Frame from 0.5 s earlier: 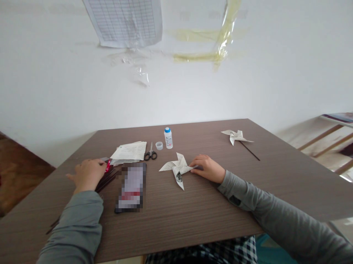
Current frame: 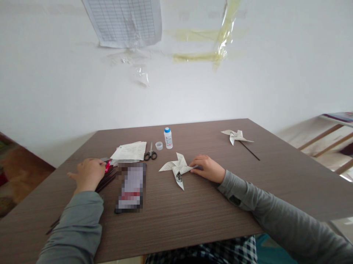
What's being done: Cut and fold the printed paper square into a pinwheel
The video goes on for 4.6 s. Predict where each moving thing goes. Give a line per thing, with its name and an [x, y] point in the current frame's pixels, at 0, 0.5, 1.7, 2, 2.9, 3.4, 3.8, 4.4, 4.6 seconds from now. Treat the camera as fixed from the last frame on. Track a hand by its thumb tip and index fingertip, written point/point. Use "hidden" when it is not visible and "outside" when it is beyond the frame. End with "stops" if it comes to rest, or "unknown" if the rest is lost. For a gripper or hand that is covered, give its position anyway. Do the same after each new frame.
left hand: [106, 161]/[104, 168] [106, 160]/[105, 164] [178, 168]/[180, 170] [179, 169]/[182, 171] [180, 169]/[183, 171] [179, 169]/[182, 172] [177, 168]/[180, 173] [180, 169]/[183, 172] [181, 170]/[184, 171]
right hand: [189, 170]/[188, 170] [189, 170]/[188, 169] [184, 168]/[184, 170] [183, 169]/[184, 171] [184, 169]/[184, 171] [184, 170]/[183, 171] stops

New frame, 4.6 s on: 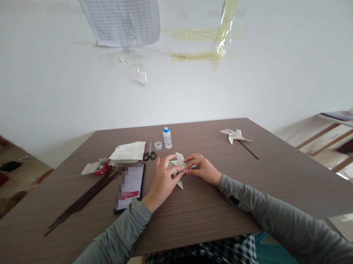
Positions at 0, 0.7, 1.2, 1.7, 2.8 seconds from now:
left hand: [180, 171]/[183, 172] [175, 163]/[174, 161] [175, 162]/[175, 161] [181, 163]/[179, 161] [183, 168]/[186, 168]

